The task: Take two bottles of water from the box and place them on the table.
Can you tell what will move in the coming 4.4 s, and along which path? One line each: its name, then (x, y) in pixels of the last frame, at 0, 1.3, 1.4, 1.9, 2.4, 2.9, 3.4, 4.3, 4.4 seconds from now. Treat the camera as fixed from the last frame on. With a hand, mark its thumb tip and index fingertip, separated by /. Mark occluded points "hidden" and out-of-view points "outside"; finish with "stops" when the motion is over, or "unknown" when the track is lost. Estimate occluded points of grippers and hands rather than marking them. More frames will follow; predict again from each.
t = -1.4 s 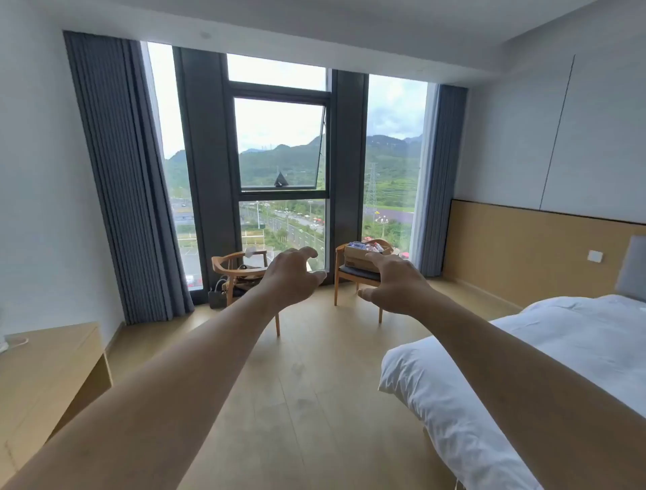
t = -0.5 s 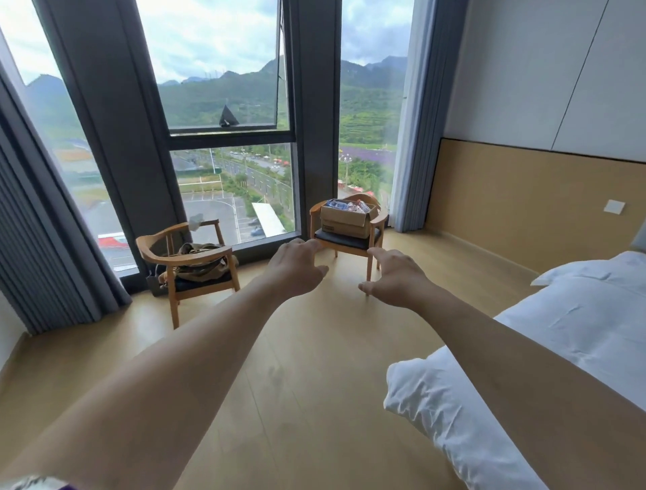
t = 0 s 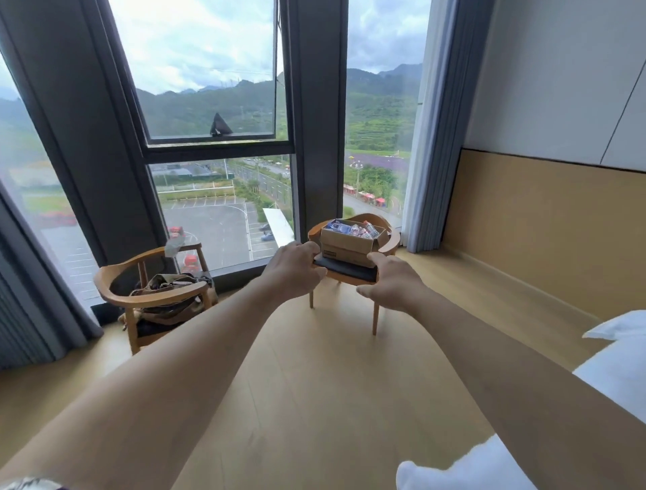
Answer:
blue-capped clear water bottle: hidden hidden hidden (338, 238) (338, 238) (338, 239) (340, 241) (317, 206) (311, 201)
blue-capped clear water bottle: hidden (339, 232) (339, 232) (339, 232) (339, 232) (341, 233) (343, 230) (331, 206) (325, 202)
left hand: (324, 268)/(320, 252) (333, 196)/(331, 194) (334, 194)/(332, 192) (332, 211)/(331, 211) (329, 227)/(331, 228) (330, 230)/(332, 232) (332, 232)/(336, 232) (322, 205)/(318, 204) (316, 200)/(311, 199)
right hand: (354, 288)/(366, 257) (344, 199)/(350, 193) (344, 197)/(349, 192) (339, 210)/(344, 209) (339, 225)/(341, 224) (341, 231)/(345, 230) (341, 228)/(347, 227) (329, 204)/(331, 203) (321, 200)/(324, 198)

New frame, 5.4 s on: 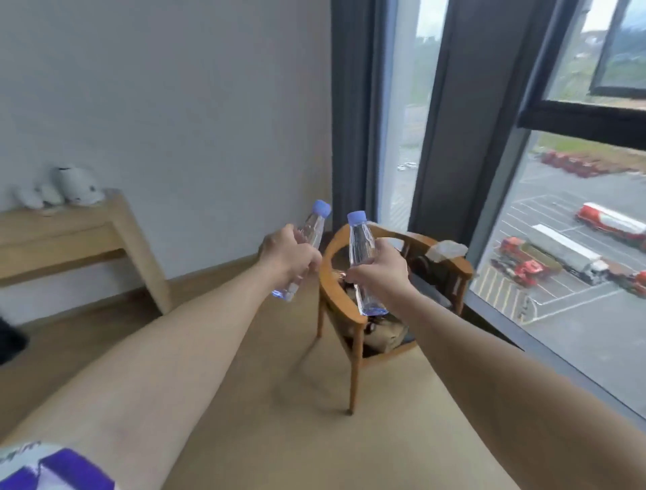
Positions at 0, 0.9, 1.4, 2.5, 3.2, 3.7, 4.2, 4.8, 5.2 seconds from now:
blue-capped clear water bottle: (302, 253) outside outside outside outside outside outside outside outside
blue-capped clear water bottle: (365, 265) (59, 210) outside outside outside outside outside outside outside
left hand: (315, 265)/(306, 245) (23, 223)/(6, 218) outside outside outside outside outside outside outside
right hand: (348, 277)/(360, 257) (44, 222)/(53, 208) outside outside outside outside outside outside outside/(2, 177)

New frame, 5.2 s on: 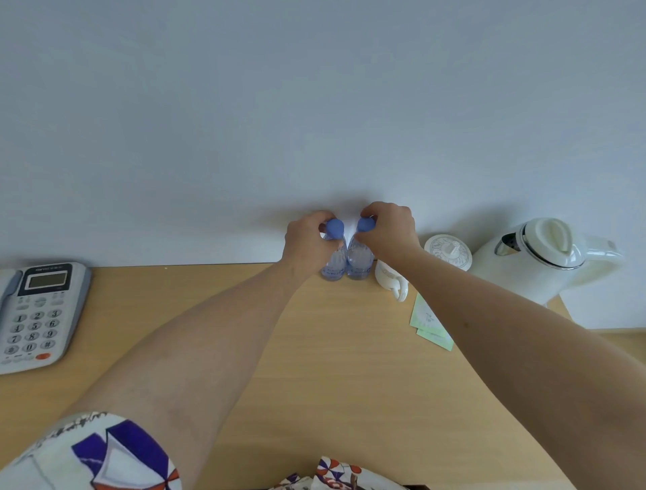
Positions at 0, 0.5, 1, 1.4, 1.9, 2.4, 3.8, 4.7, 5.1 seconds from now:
left hand: (337, 242)/(335, 225) (338, 239)/(328, 215) (390, 243)/(386, 213) (597, 427)/(609, 361) unknown
right hand: (364, 234)/(362, 218) (367, 234)/(369, 209) (416, 257)/(434, 215) (618, 468)/outside unknown

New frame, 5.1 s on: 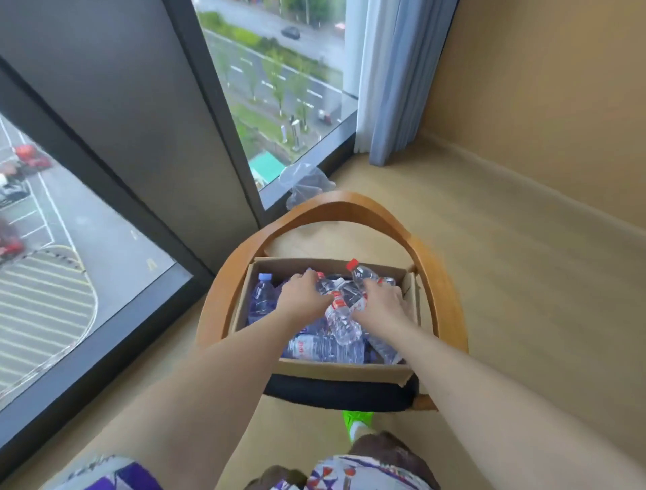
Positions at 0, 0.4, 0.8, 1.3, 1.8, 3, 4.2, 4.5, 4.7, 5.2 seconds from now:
red-capped water bottle with red label: (336, 311) (332, 318) (332, 323) (268, 326) outside hidden hidden hidden hidden hidden
red-capped water bottle with red label: (371, 282) (366, 292) (371, 299) (319, 303) outside hidden hidden hidden hidden hidden
left hand: (331, 295)/(317, 283) (341, 294)/(320, 291) (345, 297)/(319, 297) (282, 308)/(263, 297) outside unknown
right hand: (351, 311)/(367, 280) (366, 298)/(371, 274) (361, 303)/(368, 279) (301, 316)/(305, 290) outside unknown

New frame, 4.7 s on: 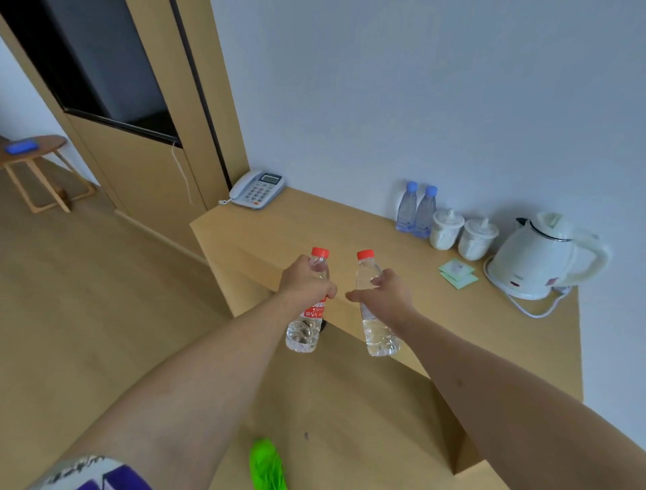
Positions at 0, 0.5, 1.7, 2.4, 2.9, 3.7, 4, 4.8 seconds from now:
red-capped water bottle with red label: (310, 301) (323, 224) (371, 197) (373, 197) (374, 198) (374, 198) (374, 198) hidden
red-capped water bottle with red label: (376, 304) (366, 236) (386, 201) (388, 202) (390, 202) (390, 202) (390, 202) hidden
left hand: (335, 292)/(324, 270) (342, 200)/(335, 200) (376, 182)/(373, 177) (379, 184)/(374, 178) (374, 180)/(370, 171) (441, 237)/(462, 213) (555, 378)/(606, 349) unknown
right hand: (344, 293)/(370, 283) (349, 205)/(366, 218) (386, 185)/(392, 188) (388, 183)/(397, 186) (388, 186)/(406, 180) (438, 254)/(482, 242) (538, 405)/(630, 421) unknown

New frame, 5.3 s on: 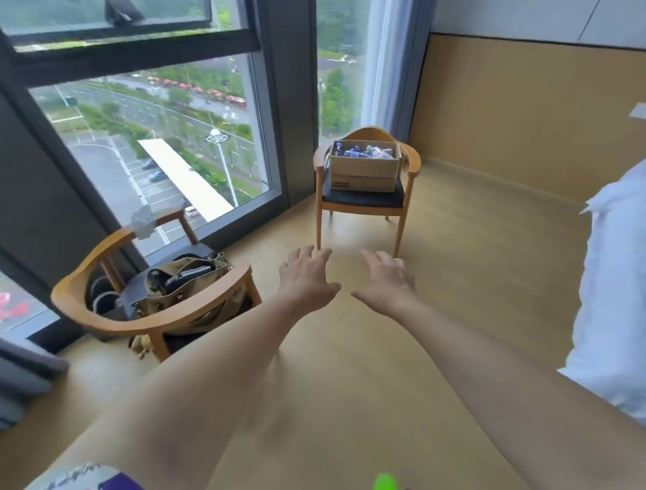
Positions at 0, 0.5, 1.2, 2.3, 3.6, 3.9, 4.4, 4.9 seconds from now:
white-capped water bottle with red and white label: hidden (379, 150) (379, 150) (379, 154) (384, 165) stops
left hand: (339, 283)/(328, 247) (354, 189)/(344, 169) (357, 132)/(353, 122) (368, 136)/(364, 134) (372, 161)/(375, 161) (370, 160)/(379, 162) (370, 162)/(370, 163) (364, 162)/(364, 163)
right hand: (351, 287)/(363, 248) (364, 193)/(373, 172) (364, 142)/(373, 130) (374, 144)/(380, 142) (378, 156)/(387, 154) stops

